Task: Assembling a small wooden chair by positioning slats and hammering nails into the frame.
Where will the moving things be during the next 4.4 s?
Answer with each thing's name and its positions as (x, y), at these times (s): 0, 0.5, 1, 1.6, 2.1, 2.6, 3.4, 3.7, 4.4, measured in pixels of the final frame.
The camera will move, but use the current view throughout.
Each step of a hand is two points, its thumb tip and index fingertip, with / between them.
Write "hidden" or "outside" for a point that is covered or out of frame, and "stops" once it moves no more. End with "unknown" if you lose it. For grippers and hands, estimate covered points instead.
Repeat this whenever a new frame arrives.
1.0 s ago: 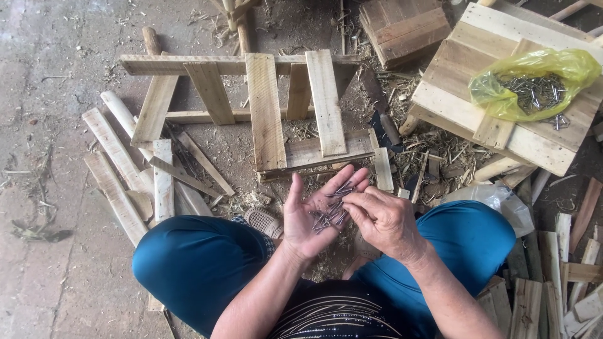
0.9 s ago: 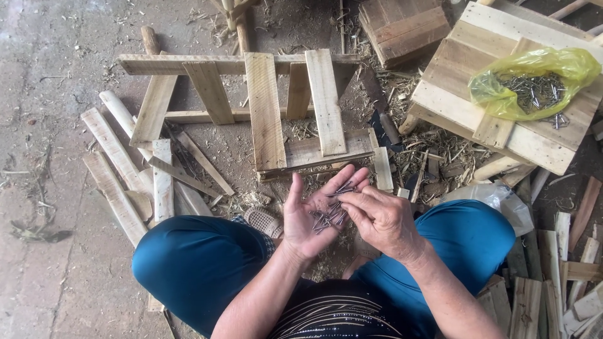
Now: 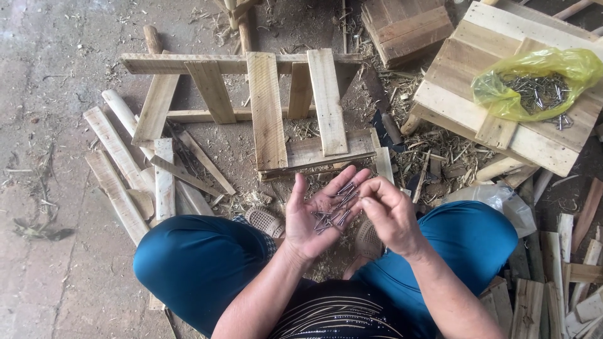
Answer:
handful of metal nails: (334, 209) (331, 210) (332, 211) (335, 203) (338, 202) (342, 199) (356, 193) (379, 177) hidden
left hand: (293, 172)/(353, 167) (293, 172)/(352, 166) (295, 172)/(353, 168) (294, 171)/(346, 165) (297, 173)/(353, 167) (298, 174)/(356, 168) (311, 169)/(368, 167) (355, 158)/(388, 159) (516, 48)/(527, 62)
right hand: (365, 200)/(362, 201) (345, 212)/(344, 207) (346, 209)/(347, 209) (368, 205)/(364, 220) (340, 215)/(337, 209) (337, 218)/(335, 216) (342, 214)/(343, 217) (377, 192)/(375, 189) (495, 186)/(496, 180)

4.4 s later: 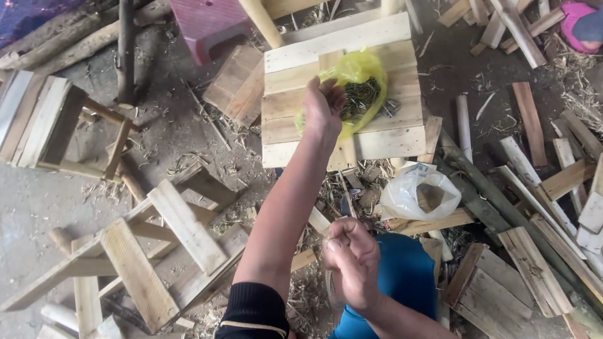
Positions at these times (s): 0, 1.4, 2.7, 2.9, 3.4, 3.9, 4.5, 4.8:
small pinch of nails: hidden (266, 254) (180, 302) (188, 296) (204, 294) (205, 289) (188, 294) (193, 282)
left hand: (314, 78)/(332, 81) (268, 263)/(269, 249) (185, 305)/(183, 304) (192, 298)/(191, 298) (210, 295)/(204, 293) (208, 296)/(205, 295) (192, 294)/(186, 288) (192, 285)/(189, 280)
right hand: (333, 245)/(331, 238) (280, 250)/(276, 250) (298, 261)/(292, 257) (296, 261)/(292, 257) (208, 299)/(204, 290) (213, 289)/(211, 286) (212, 273)/(211, 270) (209, 274)/(205, 272)

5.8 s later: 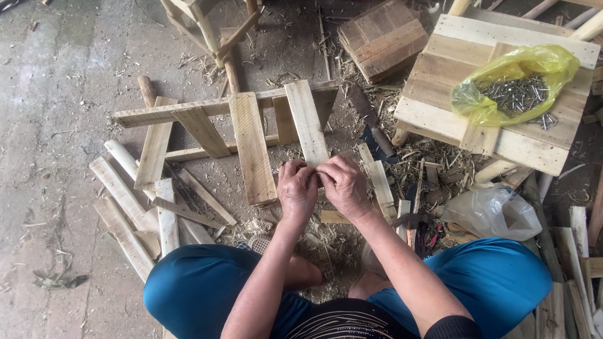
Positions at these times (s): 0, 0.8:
right hand: (320, 171)/(320, 166) (400, 212)/(410, 207)

